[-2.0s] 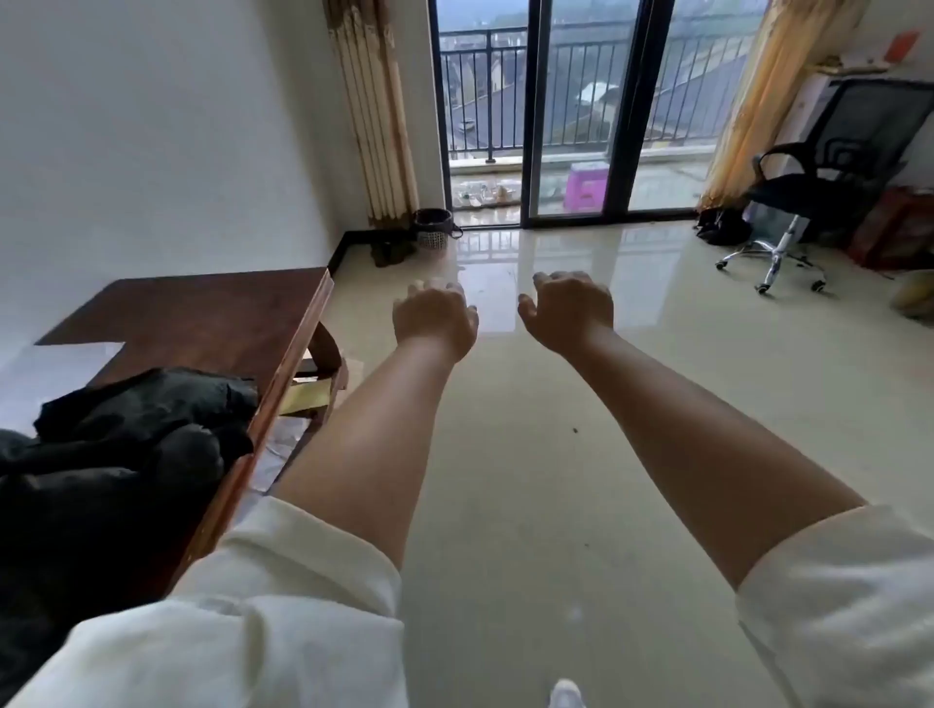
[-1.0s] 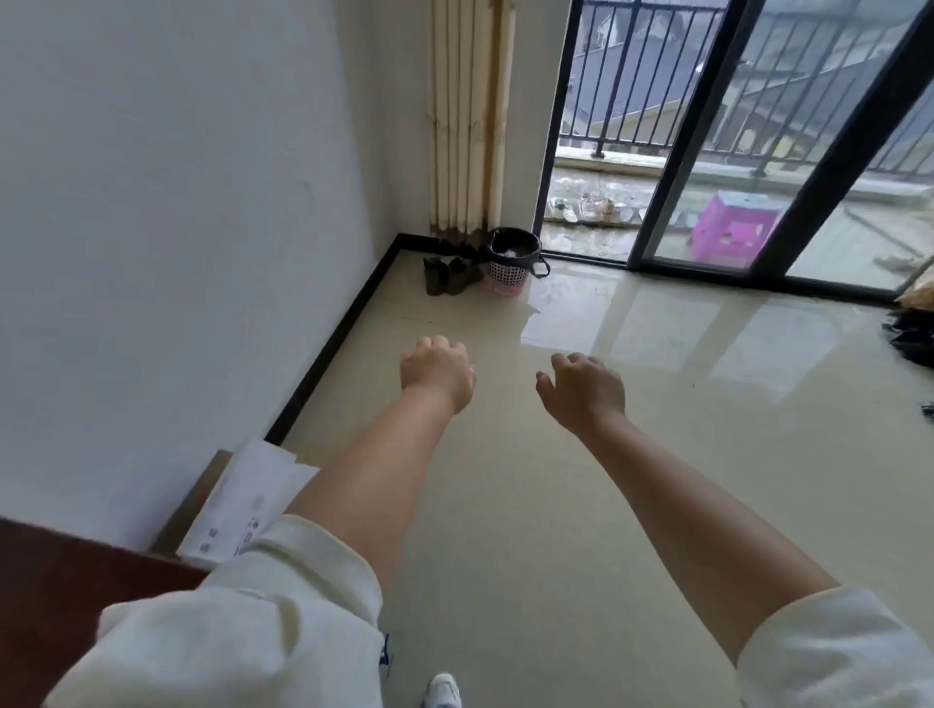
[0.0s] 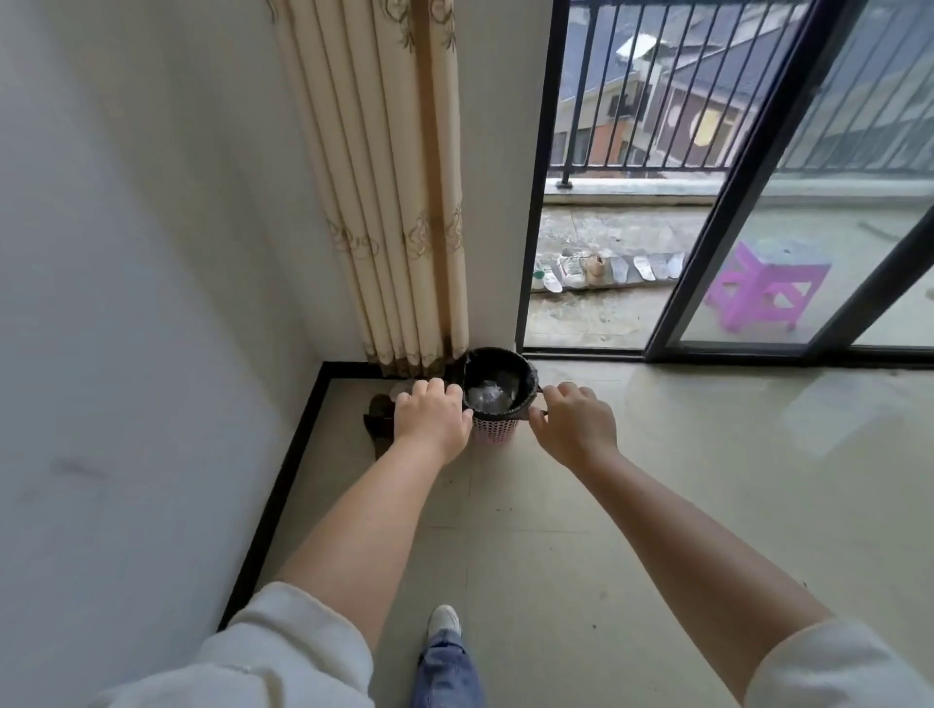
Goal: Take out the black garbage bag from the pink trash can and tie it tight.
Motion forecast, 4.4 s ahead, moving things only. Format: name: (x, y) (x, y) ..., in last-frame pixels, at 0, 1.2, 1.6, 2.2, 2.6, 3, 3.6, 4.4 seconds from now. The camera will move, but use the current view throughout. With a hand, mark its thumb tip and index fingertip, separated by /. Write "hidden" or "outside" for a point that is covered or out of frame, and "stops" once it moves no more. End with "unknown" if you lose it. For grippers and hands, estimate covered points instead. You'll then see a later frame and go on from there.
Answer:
left hand: (467, 406)/(447, 391) (482, 399)/(479, 401) (479, 414)/(479, 409) (485, 400)/(477, 397) (469, 394)/(467, 393) (484, 406)/(474, 401) (443, 385)/(447, 382) (461, 360)/(461, 363)
right hand: (534, 403)/(548, 399) (493, 419)/(495, 417) (499, 406)/(500, 410) (497, 394)/(500, 396) (493, 419)/(501, 409) (501, 396)/(503, 399) (522, 422)/(528, 413) (551, 386)/(552, 388)

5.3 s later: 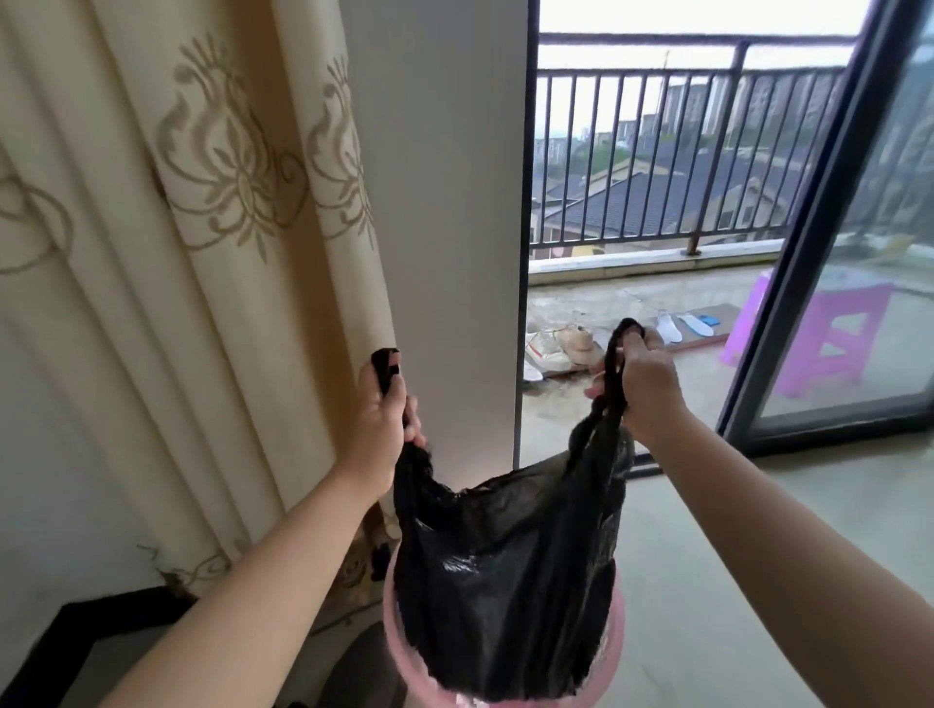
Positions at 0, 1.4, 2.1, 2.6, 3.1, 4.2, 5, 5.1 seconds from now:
black garbage bag: (506, 577) outside outside outside outside outside outside outside
left hand: (399, 373)/(408, 365) outside outside outside outside outside outside outside
right hand: (627, 329)/(618, 339) outside outside outside outside outside outside outside

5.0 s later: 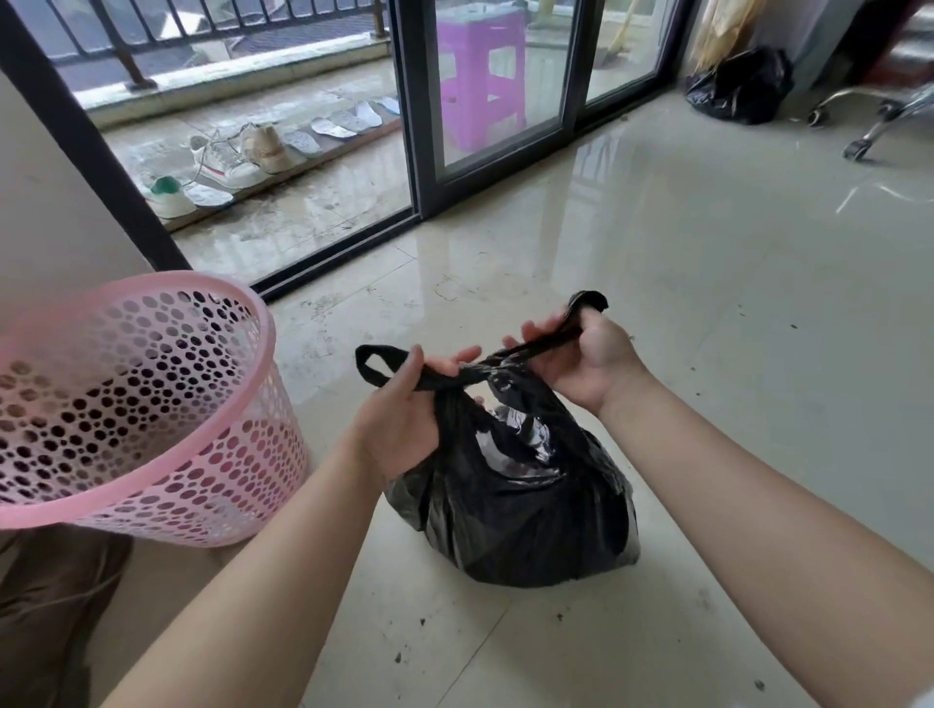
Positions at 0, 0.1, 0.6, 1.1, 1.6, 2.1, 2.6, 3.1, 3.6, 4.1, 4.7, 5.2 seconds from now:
black garbage bag: (514, 485) (511, 476) (508, 506) (502, 512) (496, 497) (500, 499) (484, 513) (483, 516) (490, 517) (505, 544) (458, 489) (502, 533)
left hand: (430, 347)/(456, 385) (388, 325)/(407, 372) (372, 412)/(368, 453) (357, 413)/(359, 418) (366, 376)/(386, 404) (422, 443)/(426, 436) (451, 400)/(458, 414) (517, 453)/(439, 432) (494, 414)/(502, 452) (470, 440)/(485, 459) (443, 465)/(433, 451) (448, 473)/(443, 456)
right hand: (556, 304)/(559, 319) (556, 299)/(564, 317) (648, 398)/(654, 398) (664, 385)/(667, 390) (562, 370)/(556, 387) (536, 382)/(542, 390) (547, 384)/(546, 405) (547, 397)/(552, 413) (513, 400)/(508, 321) (559, 400)/(550, 416) (512, 481)/(543, 513) (485, 466)/(483, 466)

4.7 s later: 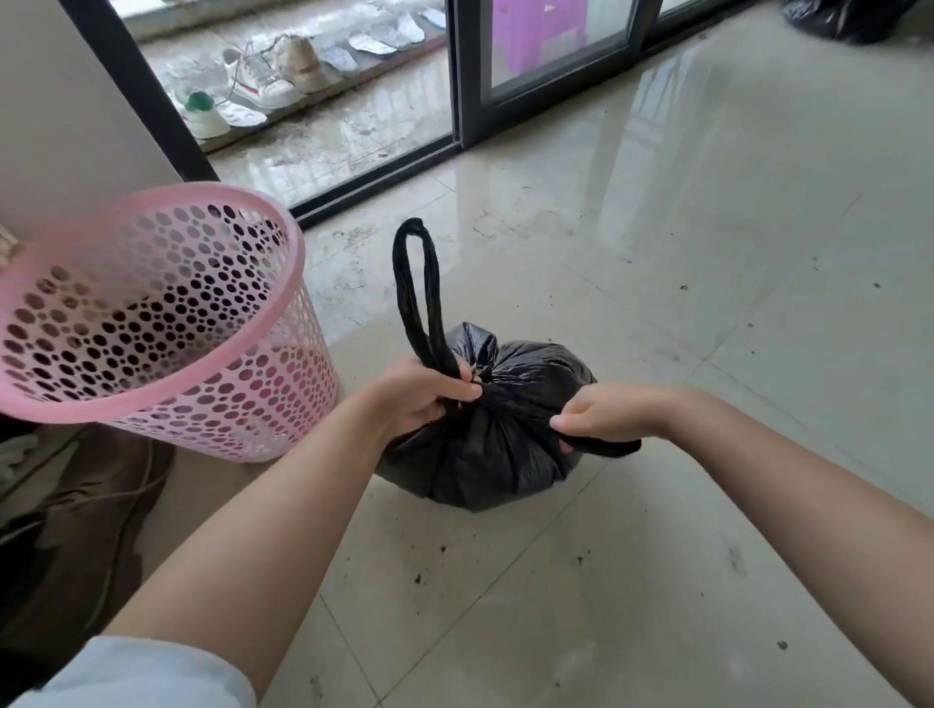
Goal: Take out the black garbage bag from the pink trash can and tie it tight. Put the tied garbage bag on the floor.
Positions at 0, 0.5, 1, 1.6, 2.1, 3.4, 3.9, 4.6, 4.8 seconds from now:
black garbage bag: (489, 426) (529, 473) (530, 458) (534, 461) (524, 481) (528, 475) (542, 468) outside hidden
left hand: (474, 401)/(465, 385) (479, 410)/(476, 390) (462, 370)/(483, 367) (496, 392)/(511, 376) (506, 394)/(499, 381) (463, 303)/(457, 350) (554, 183)/(532, 202) unknown
right hand: (546, 423)/(578, 458) (519, 405)/(516, 406) (518, 394)/(539, 409) (530, 427)/(555, 435) (520, 387)/(501, 366) (558, 413)/(569, 412) (595, 265)/(596, 263) unknown

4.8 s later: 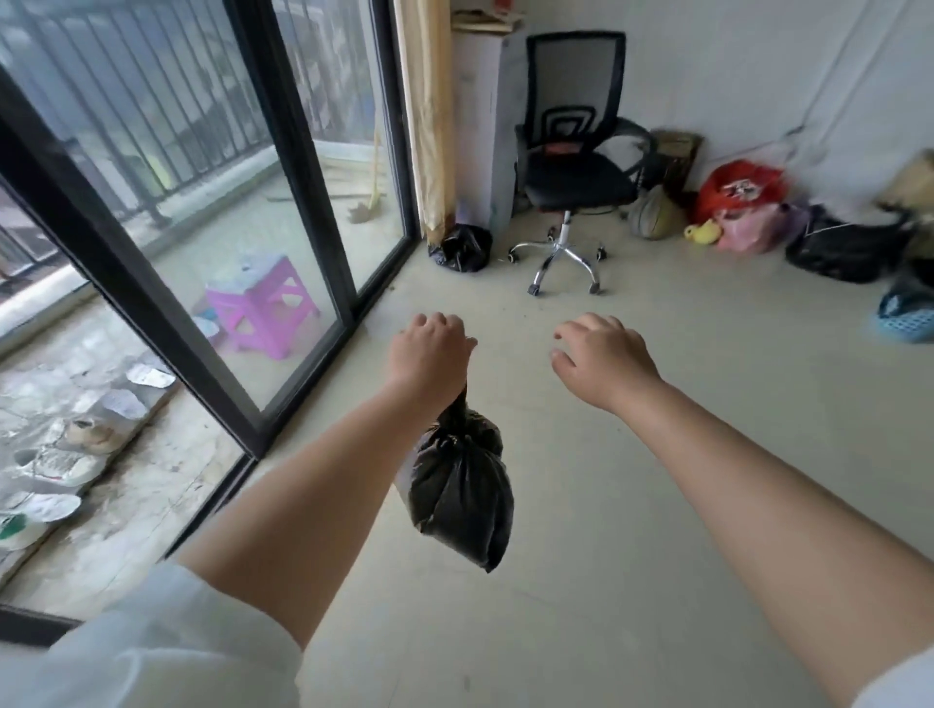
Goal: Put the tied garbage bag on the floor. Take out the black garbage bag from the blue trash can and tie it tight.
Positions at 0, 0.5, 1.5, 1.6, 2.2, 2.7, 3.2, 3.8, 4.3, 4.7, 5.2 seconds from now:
black garbage bag: (458, 485) (682, 418) (879, 251) (889, 251) (897, 236) (854, 273) (846, 301) stops
black garbage bag: (914, 285) (914, 285) (914, 285) (914, 285) (914, 285) (914, 285) (914, 285) (914, 285) (933, 295) stops
left hand: (471, 332)/(447, 326) (759, 215)/(726, 216) outside outside outside (902, 219)/(894, 221) (904, 246)/(896, 243) outside outside outside outside
right hand: (553, 340)/(556, 324) (831, 225)/(833, 227) outside outside outside outside outside outside outside outside outside

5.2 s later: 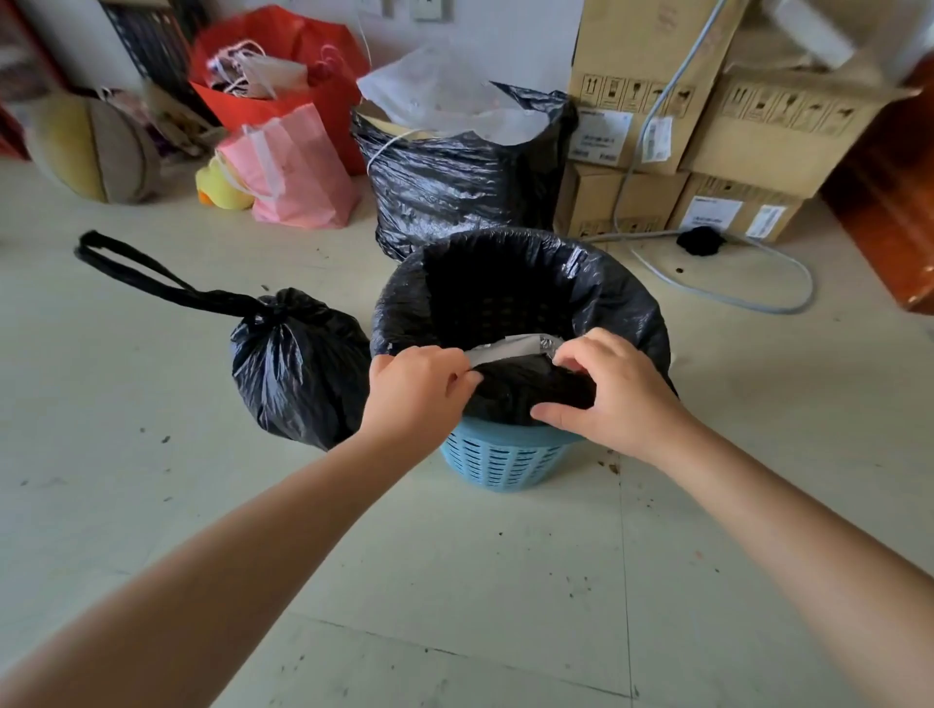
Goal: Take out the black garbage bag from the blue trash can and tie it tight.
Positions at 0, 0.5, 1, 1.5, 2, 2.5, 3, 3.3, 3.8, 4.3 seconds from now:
black garbage bag: (520, 324) (520, 323) (519, 329) (526, 317) (471, 140) (67, 359) (51, 549) (67, 550) (115, 514) (112, 539)
left hand: (471, 358)/(459, 383) (337, 371)/(329, 359) (373, 240)/(385, 233) (397, 76)/(410, 79) unknown
right hand: (535, 406)/(554, 368) (692, 371)/(707, 366) (712, 239)/(691, 232) (660, 31)/(641, 80) unknown

